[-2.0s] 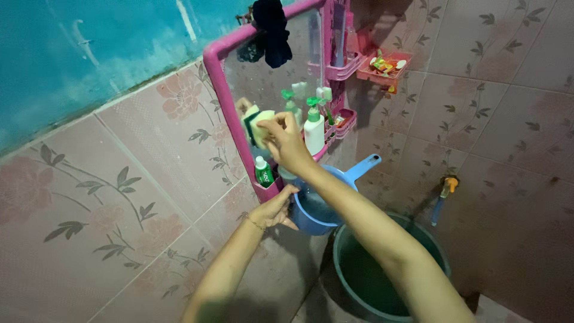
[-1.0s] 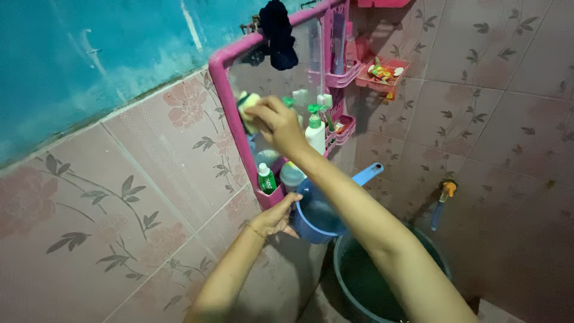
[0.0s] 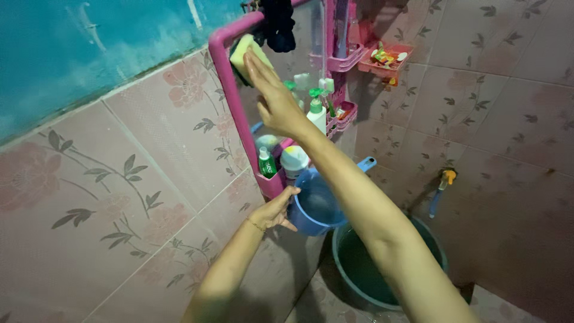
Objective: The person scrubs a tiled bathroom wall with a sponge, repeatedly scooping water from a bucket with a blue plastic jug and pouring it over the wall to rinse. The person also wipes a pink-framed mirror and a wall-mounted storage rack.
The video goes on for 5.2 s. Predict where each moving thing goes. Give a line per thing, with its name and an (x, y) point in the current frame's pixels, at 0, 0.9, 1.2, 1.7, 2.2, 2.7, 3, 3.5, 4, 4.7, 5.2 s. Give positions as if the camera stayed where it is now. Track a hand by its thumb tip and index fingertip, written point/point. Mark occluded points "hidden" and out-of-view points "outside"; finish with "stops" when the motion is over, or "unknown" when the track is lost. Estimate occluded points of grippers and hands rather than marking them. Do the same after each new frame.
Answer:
yellow and green sponge: (248, 57) (272, 107) (293, 89) (268, 127) (303, 55) (307, 82) (285, 120) (260, 124) (262, 133) (237, 131) (208, 48)
left hand: (297, 189)/(297, 191) (298, 189)/(297, 193) (295, 189)/(300, 193) (297, 189)/(296, 191) (296, 188)/(300, 193) (296, 189)/(302, 194) (297, 191)/(298, 193) (298, 193)/(296, 195) (294, 194)/(291, 196) (285, 193)/(295, 192) (288, 193)/(297, 196)
right hand: (264, 100)/(245, 56) (285, 129)/(274, 105) (295, 110)/(292, 80) (274, 147)/(268, 129) (285, 97)/(294, 51) (295, 108)/(308, 72) (294, 138)/(284, 115) (281, 139)/(257, 122) (262, 145)/(261, 141) (249, 145)/(230, 133) (217, 64)/(204, 48)

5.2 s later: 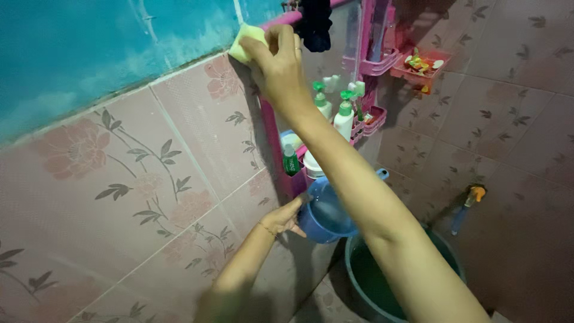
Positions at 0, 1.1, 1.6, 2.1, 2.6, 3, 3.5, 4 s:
yellow and green sponge: (248, 43) (252, 38) (272, 115) (272, 155) (299, 173) (298, 188) (307, 169) (305, 179)
blue plastic water scoop: (328, 212) (329, 206) (328, 214) (333, 211) (327, 230) (318, 230) stops
left hand: (307, 192)/(315, 196) (307, 192)/(314, 197) (309, 192)/(315, 195) (309, 201)/(314, 201) (306, 209)/(312, 213) (300, 214)/(304, 218) (299, 217)/(303, 220) (300, 215)/(298, 218)
right hand: (254, 59)/(244, 42) (257, 58)/(248, 40) (260, 143)/(259, 129) (264, 180)/(263, 159) (302, 187)/(299, 177) (298, 199)/(295, 191) (307, 172)/(310, 166) (305, 181)/(308, 175)

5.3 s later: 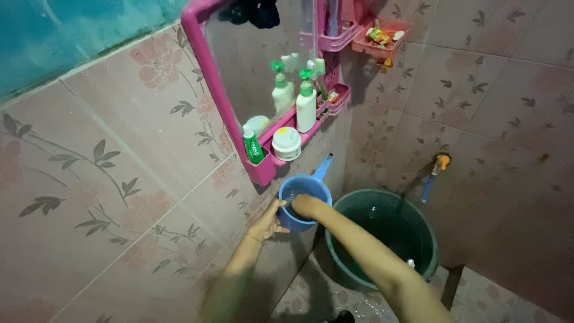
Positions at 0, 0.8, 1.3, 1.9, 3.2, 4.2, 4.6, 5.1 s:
yellow and green sponge: hidden (306, 177) (308, 173) (311, 168) (310, 132) (312, 129) (307, 129) (300, 130)
blue plastic water scoop: (303, 203) (313, 194) (312, 191) stops
left hand: (282, 201)/(286, 200) (293, 190)/(297, 190) (292, 186)/(295, 186) (290, 185)/(294, 185) (286, 180)/(290, 182) (285, 179)/(286, 180) (287, 182)/(289, 182) (285, 184)/(288, 185)
right hand: (294, 207)/(296, 208) (314, 176)/(315, 172) (300, 179)/(297, 174) (306, 174)/(310, 161) (311, 139)/(307, 133) (311, 132)/(316, 124) (289, 116)/(309, 92) (292, 120)/(307, 94)

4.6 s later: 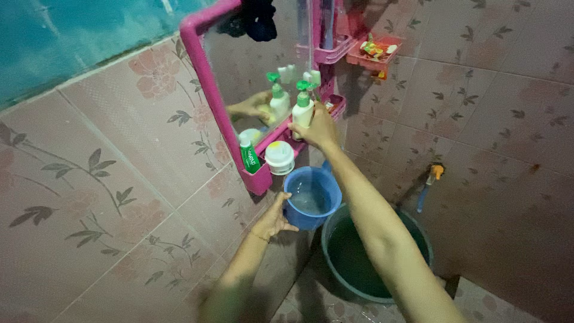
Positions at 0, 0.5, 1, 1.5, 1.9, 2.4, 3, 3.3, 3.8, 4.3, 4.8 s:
yellow and green sponge: (307, 139) (300, 140) (344, 101) (335, 104) (324, 114) (309, 129) (294, 138) (301, 128) (292, 135) (303, 127) (299, 137)
white bottle with green pump: (302, 114) (299, 121) (346, 85) (337, 88) (334, 94) stops
left hand: (287, 192)/(289, 192) (285, 194)/(288, 195) (289, 192)/(292, 192) (295, 185)/(301, 189) (293, 184)/(297, 187) stops
right hand: (290, 127)/(309, 103) (292, 130)/(307, 105) (339, 92)/(357, 70) (333, 95)/(351, 74) (332, 105)/(349, 90) (307, 135)/(315, 120) (293, 147)/(290, 142) (298, 134)/(300, 132) (291, 145)/(289, 141) (297, 135)/(300, 132) (296, 147)/(293, 142)

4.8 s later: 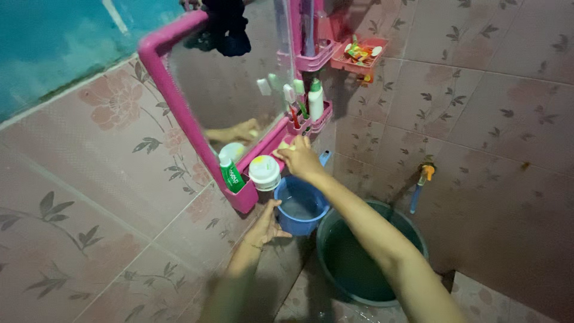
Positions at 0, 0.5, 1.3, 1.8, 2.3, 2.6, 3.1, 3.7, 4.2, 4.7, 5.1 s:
yellow and green sponge: (283, 147) (286, 144) (290, 143) (294, 193) (290, 191) (303, 167) (303, 169) (292, 159) (272, 156) (266, 167) (260, 174)
blue plastic water scoop: (301, 205) (304, 204) (298, 206) (297, 212) (298, 212) (296, 211) (296, 212) (299, 214) (294, 216) stops
round white jar: (264, 172) (264, 172) (264, 172) (264, 172) (272, 164) (291, 137) stops
left hand: (277, 201)/(283, 200) (281, 199)/(285, 198) (273, 203)/(274, 203) (272, 206)/(275, 205) (272, 208)/(276, 206) (271, 209)/(277, 206) (271, 209)/(277, 207) (274, 211)/(280, 210) (271, 211)/(277, 209) stops
right hand: (281, 159)/(278, 153) (280, 154)/(279, 149) (283, 155)/(283, 148) (274, 183)/(285, 146) (271, 181)/(274, 145) (287, 151)/(301, 119) (285, 153)/(299, 127) (284, 145)/(298, 139) (274, 165)/(278, 147) (263, 175)/(261, 166) (261, 181)/(256, 171)

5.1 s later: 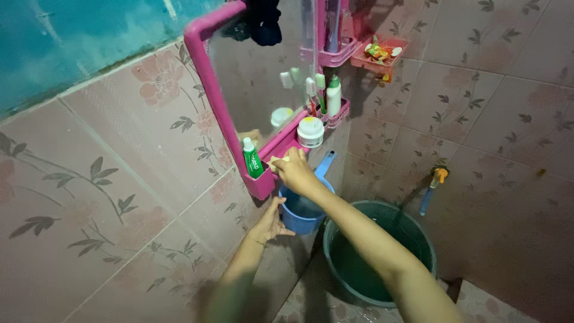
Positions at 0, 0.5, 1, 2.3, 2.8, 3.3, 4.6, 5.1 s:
yellow and green sponge: (276, 163) (285, 148) (283, 151) (286, 143) (281, 148) (269, 159) (288, 157) (284, 171)
left hand: (282, 197)/(285, 198) (281, 199)/(283, 200) (282, 200)/(287, 200) (282, 202)/(285, 203) (279, 204)/(284, 205) (283, 201)/(285, 206) (282, 202)/(283, 204) (280, 207)/(285, 210)
right hand: (276, 170)/(272, 161) (281, 151)/(288, 148) (276, 156)/(283, 154) (291, 146)/(290, 144) (279, 152)/(280, 148) (271, 165)/(268, 157) (290, 164)/(290, 154) (288, 182)/(286, 168)

